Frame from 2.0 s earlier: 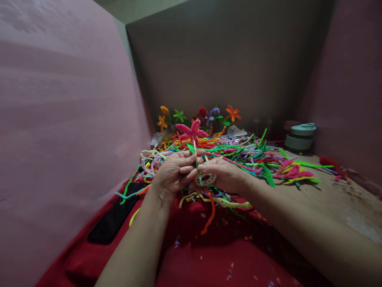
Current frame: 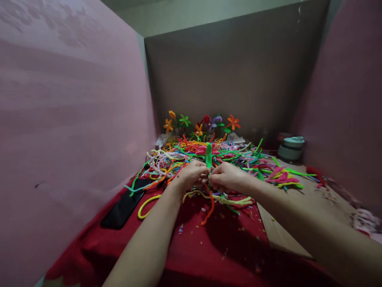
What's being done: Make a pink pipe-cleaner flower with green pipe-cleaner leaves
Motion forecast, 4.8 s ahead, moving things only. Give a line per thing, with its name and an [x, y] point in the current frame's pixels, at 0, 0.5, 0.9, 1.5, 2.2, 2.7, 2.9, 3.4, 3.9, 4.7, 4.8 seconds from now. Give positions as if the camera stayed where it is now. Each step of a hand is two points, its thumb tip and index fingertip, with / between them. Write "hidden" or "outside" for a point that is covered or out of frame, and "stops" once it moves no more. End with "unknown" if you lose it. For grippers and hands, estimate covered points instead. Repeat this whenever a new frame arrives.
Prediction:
pink pipe-cleaner flower with green leaf: [207, 156] [211, 160] [212, 160] [211, 159] [212, 159] [212, 158] [211, 161] [211, 163] stops
white tape roll with holes: [215, 185] [226, 197] [228, 196] [228, 195] [228, 197] [228, 195] [228, 196] [230, 197] [229, 199] [232, 198] [233, 197]
red and yellow scissors: [153, 203] [158, 211] [160, 217] [195, 250] [212, 233] [210, 229] [205, 235] [153, 224] [168, 206] [164, 201] [164, 201]
left hand: [212, 172]/[208, 174] [173, 186]/[173, 188] [154, 219]/[157, 212] [208, 248]/[211, 232] [223, 237]/[225, 217] [225, 226]/[223, 219] [219, 233]/[217, 231] [156, 216]/[149, 224] [170, 197]/[169, 195] [219, 187]/[222, 193] [221, 188]/[223, 193]
right hand: [212, 181]/[214, 187] [216, 188]/[217, 196] [218, 186]/[221, 195] [219, 181]/[219, 191] [218, 183]/[220, 195] [219, 186]/[219, 194] [220, 186]/[218, 192] [220, 184]/[218, 192] [218, 187]/[215, 198] [224, 179]/[227, 199] [225, 179]/[224, 196]

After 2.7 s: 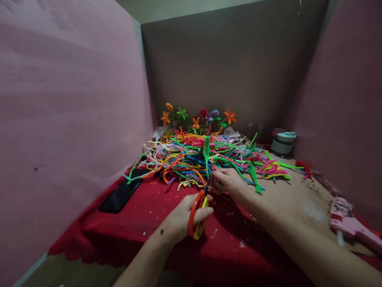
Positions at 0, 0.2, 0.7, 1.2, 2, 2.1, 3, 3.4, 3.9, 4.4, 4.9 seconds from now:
pink pipe-cleaner flower with green leaf: [206, 149] [204, 152] [204, 153] [204, 152] [206, 152] [207, 153] [206, 152] [203, 148] [219, 143] [218, 138] [211, 137]
red and yellow scissors: [200, 210] [195, 215] [148, 208] [163, 192] [157, 188] stops
left hand: [214, 209]/[213, 204] [208, 215]/[207, 214] [152, 201]/[144, 209] [165, 185]/[164, 184] [211, 175]/[213, 180] [212, 175]/[214, 180] [204, 168]/[199, 174] [213, 167]/[204, 173] [232, 170]/[223, 175] [226, 168]/[228, 172] [219, 159]/[217, 161]
right hand: [211, 175]/[211, 183] [212, 176]/[210, 181] [212, 172]/[210, 180] [209, 174]/[206, 184] [215, 167]/[217, 186] [216, 168]/[215, 183] [252, 200]/[256, 201] [252, 193]/[251, 199] [223, 179]/[228, 185] [225, 179]/[221, 182] [214, 167]/[211, 166]

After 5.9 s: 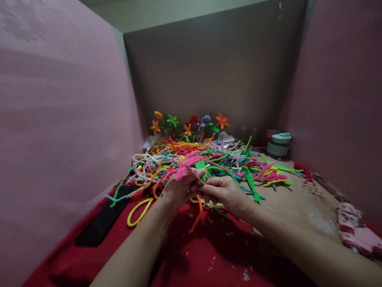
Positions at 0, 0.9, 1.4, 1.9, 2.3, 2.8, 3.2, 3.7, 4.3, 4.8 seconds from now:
pink pipe-cleaner flower with green leaf: [190, 168] [192, 177] [203, 170] [203, 168] [206, 166] [208, 162] [208, 166] [217, 160] [209, 163] [206, 167]
left hand: [205, 170]/[199, 182] [196, 166]/[194, 170] [201, 176]/[193, 179] [192, 164]/[186, 172] [186, 159]/[182, 169] [186, 157]/[188, 168] [189, 160]/[184, 175] [190, 158]/[186, 178] [193, 163]/[191, 175] [195, 164]/[190, 179]
right hand: [201, 188]/[207, 199] [203, 194]/[205, 204] [207, 194]/[204, 201] [208, 190]/[202, 196] [211, 187]/[204, 191] [212, 184]/[206, 190] [212, 189]/[205, 194] [216, 186]/[209, 192] [213, 186]/[206, 190] [212, 189]/[206, 195]

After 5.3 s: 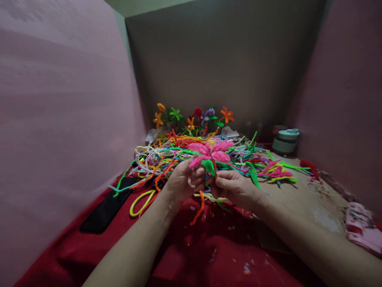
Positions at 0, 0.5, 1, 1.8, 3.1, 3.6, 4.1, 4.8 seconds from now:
pink pipe-cleaner flower with green leaf: [211, 159] [211, 151] [212, 149] [212, 154] [208, 155] [262, 113] [314, 111] [280, 160]
left hand: [201, 159]/[197, 172] [217, 173]/[215, 174] [211, 167]/[209, 159] [211, 174]/[220, 163] [215, 178]/[223, 169] [231, 192]/[240, 184] [247, 212]/[258, 210] [289, 177]/[293, 203]
right hand: [215, 180]/[210, 186] [215, 175]/[213, 184] [218, 169]/[215, 178] [216, 167]/[216, 176] [216, 171]/[214, 179] [251, 140]/[250, 137] [294, 129]/[295, 125] [272, 171]/[273, 171]

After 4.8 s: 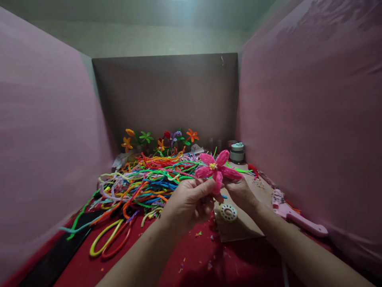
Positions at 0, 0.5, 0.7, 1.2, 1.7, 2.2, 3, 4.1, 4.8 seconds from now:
pink pipe-cleaner flower with green leaf: [215, 170] [214, 169] [216, 168] [217, 170] [234, 143] [234, 155] hidden [231, 159] [231, 159]
left hand: [214, 180]/[220, 197] [223, 179]/[223, 179] [226, 181]/[225, 184] [206, 182]/[206, 180] [184, 177]/[186, 180] [189, 188]/[192, 191] [187, 185]/[188, 190] [182, 187]/[182, 193] [171, 209]/[177, 205]
right hand: [216, 178]/[216, 178] [217, 181]/[216, 179] [217, 180]/[215, 176] [216, 182]/[214, 178] [233, 156]/[233, 157] [236, 163]/[239, 162] unknown

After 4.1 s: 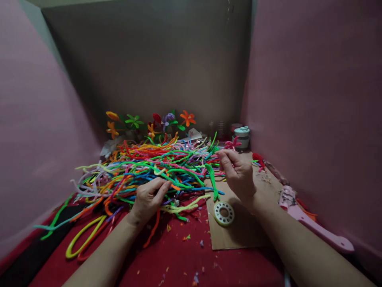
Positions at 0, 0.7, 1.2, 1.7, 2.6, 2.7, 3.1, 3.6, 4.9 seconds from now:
left hand: [169, 184]/[170, 189] [157, 208]/[165, 203] [163, 186]/[164, 188] unknown
right hand: [222, 155]/[217, 156] [181, 211]/[176, 218] [183, 211]/[178, 219] [190, 200]/[189, 204] [185, 201]/[184, 204] [180, 197]/[177, 200] [164, 209]/[166, 210] [157, 189]/[158, 191] [166, 193]/[167, 192]

